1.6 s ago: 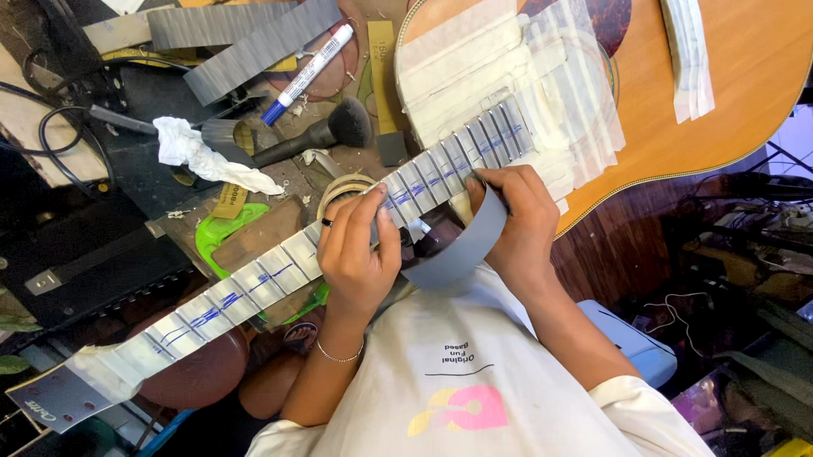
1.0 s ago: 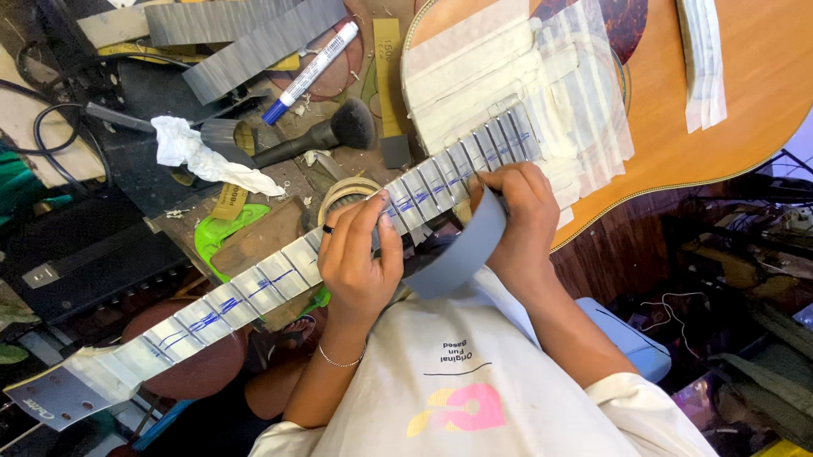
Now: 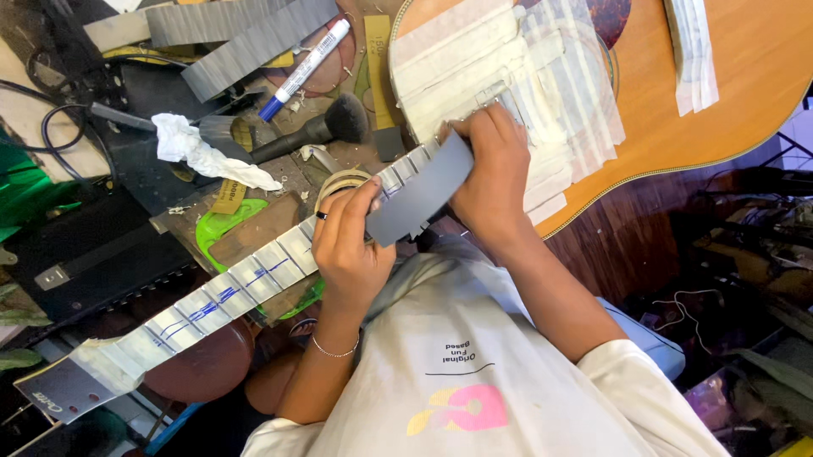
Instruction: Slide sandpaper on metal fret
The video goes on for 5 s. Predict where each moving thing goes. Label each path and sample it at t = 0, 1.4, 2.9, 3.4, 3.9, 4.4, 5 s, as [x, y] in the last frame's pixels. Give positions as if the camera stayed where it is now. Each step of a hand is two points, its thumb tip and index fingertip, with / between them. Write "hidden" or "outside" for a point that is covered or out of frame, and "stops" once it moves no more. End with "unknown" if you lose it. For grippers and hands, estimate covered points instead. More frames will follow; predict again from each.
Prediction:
gray sandpaper strip with yellow backing: [429, 185] [473, 225] [457, 211] [471, 240] [468, 236] [432, 190] [453, 221]
right hand: [448, 137]/[462, 141] [463, 173]/[475, 180] [463, 165]/[474, 168] [465, 176]/[478, 183] [470, 179]/[481, 186] [453, 145]/[464, 154] [465, 176]/[476, 179]

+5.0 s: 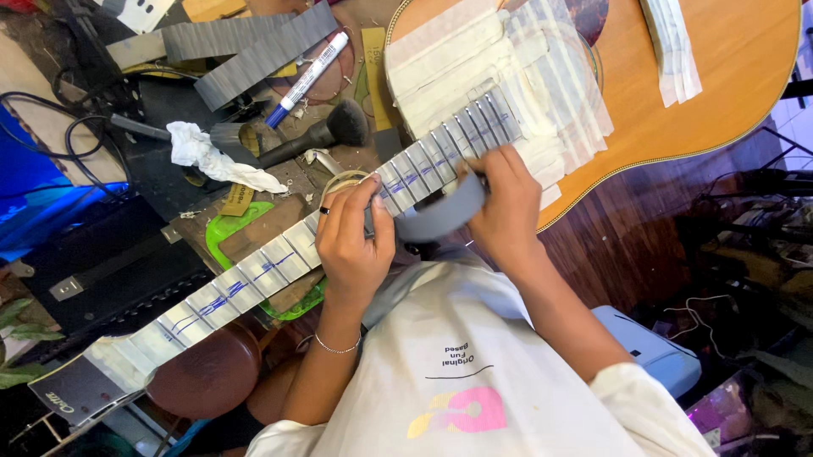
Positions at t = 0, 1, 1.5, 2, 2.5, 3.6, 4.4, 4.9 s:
gray sandpaper strip with yellow backing: [450, 212] [438, 180] [419, 165] [439, 197] [448, 204] [433, 182] [425, 170] [453, 207]
right hand: [459, 168]/[470, 171] [457, 138]/[459, 139] [458, 130]/[454, 132] [471, 154]/[467, 156] [478, 167]/[471, 165] [476, 155]/[467, 150] [470, 148]/[463, 141] [473, 163]/[471, 164]

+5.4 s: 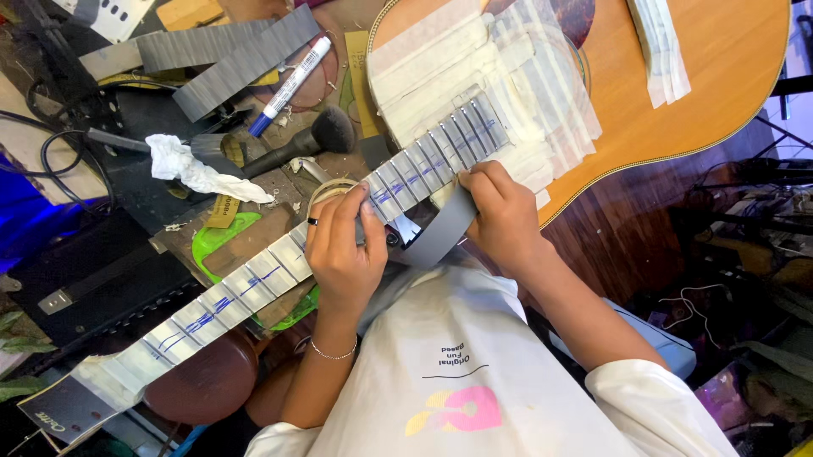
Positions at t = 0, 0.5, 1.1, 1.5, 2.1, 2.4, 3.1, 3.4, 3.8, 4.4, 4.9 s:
gray sandpaper strip with yellow backing: [446, 226] [472, 237] [428, 209] [412, 192] [392, 164] [407, 176] [421, 188] [417, 190] [471, 250] [579, 279] [606, 253]
left hand: [363, 203]/[367, 190] [361, 203]/[364, 190] [363, 203]/[367, 190] [359, 204]/[362, 190] [361, 208]/[364, 195] [357, 204]/[363, 189] [354, 198]/[359, 184] [356, 205]/[360, 191] [360, 208]/[362, 196] [502, 256]/[475, 227] [519, 277]/[496, 264]
right hand: [459, 186]/[464, 184] [468, 194]/[473, 192] [448, 171]/[455, 170] [439, 149]/[443, 154] [442, 143]/[435, 140] [440, 148]/[437, 144] [439, 150]/[442, 152] [443, 154]/[444, 154] [470, 206]/[479, 210] [508, 246]/[508, 238] [536, 292]/[526, 261]

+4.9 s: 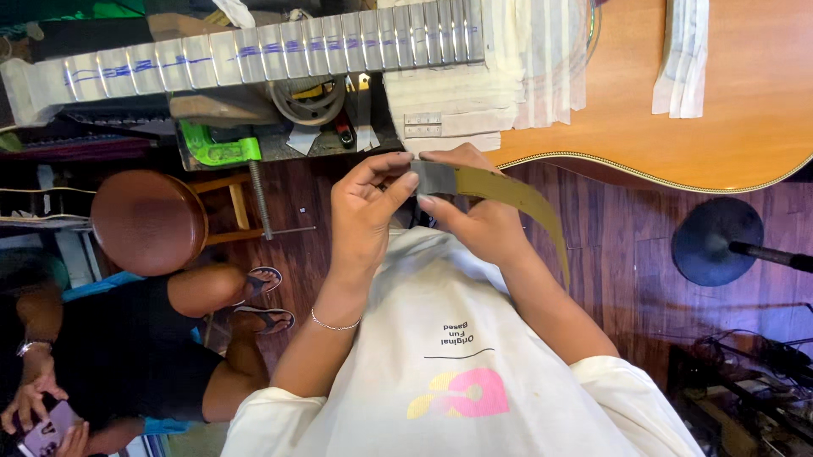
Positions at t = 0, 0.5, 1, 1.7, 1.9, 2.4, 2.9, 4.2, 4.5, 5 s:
gray sandpaper strip with yellow backing: [514, 193] [488, 250] [507, 210] [437, 114] [401, 103] [372, 68] [370, 56] [388, 69] [380, 64] [382, 50]
left hand: [417, 176]/[404, 155] [424, 195]/[408, 163] [415, 180]/[391, 143] [357, 60]/[346, 16] outside outside outside outside stops
right hand: [422, 192]/[428, 156] [424, 220]/[425, 179] [420, 167]/[422, 160] [394, 72]/[402, 67] [398, 52]/[404, 44] [399, 17]/[408, 32] [401, 7]/[403, 19] [412, 32]/[414, 35] [411, 26]/[411, 30] [405, 9]/[407, 14]

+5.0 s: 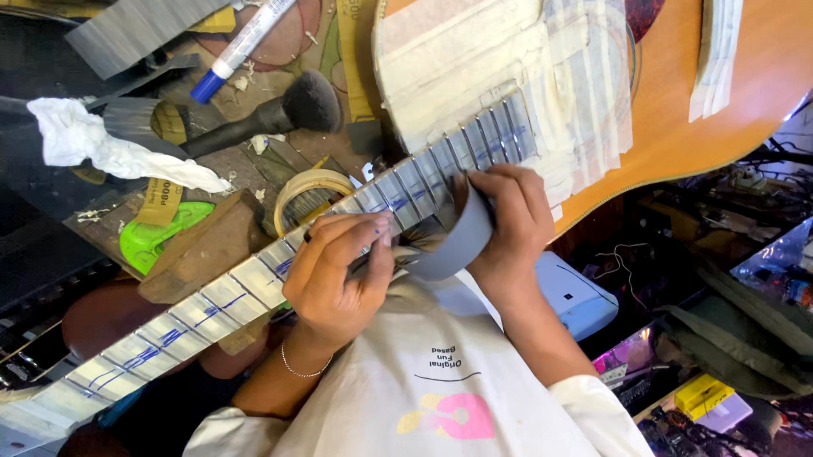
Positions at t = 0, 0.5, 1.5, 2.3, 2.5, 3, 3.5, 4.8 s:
gray sandpaper strip with yellow backing: [465, 241] [448, 248] [600, 375] [604, 363] [629, 367] [615, 400] [571, 438] outside
left hand: [383, 225]/[384, 226] [377, 240]/[380, 239] [497, 318]/[487, 301] [538, 354]/[517, 330] [539, 360]/[519, 340] [526, 389]/[508, 366] [492, 424]/[460, 405] outside
right hand: [462, 175]/[468, 182] [452, 178]/[463, 188] [517, 316]/[529, 314] [535, 374]/[543, 356] [541, 382]/[547, 363] [516, 396]/[533, 391] [481, 422]/[485, 435] outside

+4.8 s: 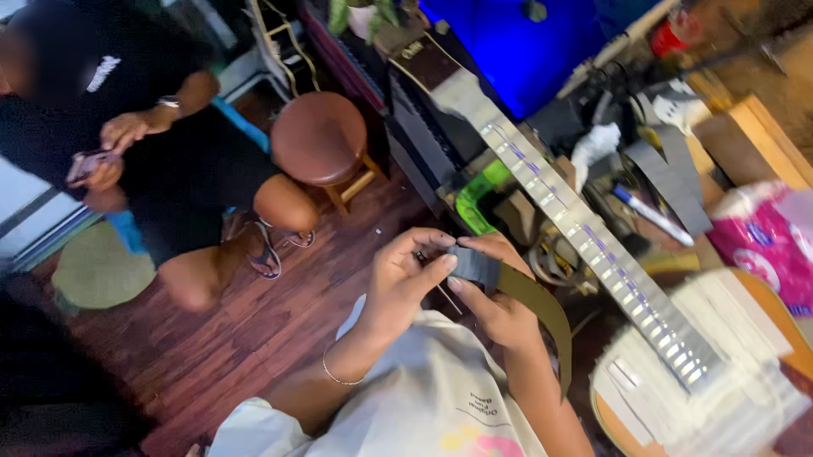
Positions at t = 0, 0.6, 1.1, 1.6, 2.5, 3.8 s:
gray sandpaper strip with yellow backing: [533, 297] [407, 249] [431, 253] [702, 334] [790, 446] outside
left hand: [454, 258]/[450, 240] [344, 273]/[330, 257] [365, 271]/[344, 245] [586, 282]/[595, 285] [693, 381]/[718, 371] [635, 376]/[637, 351]
right hand: [452, 279]/[465, 244] [343, 259]/[351, 268] [357, 259]/[363, 253] [607, 281]/[611, 287] [690, 367]/[676, 373] [650, 373]/[656, 377]

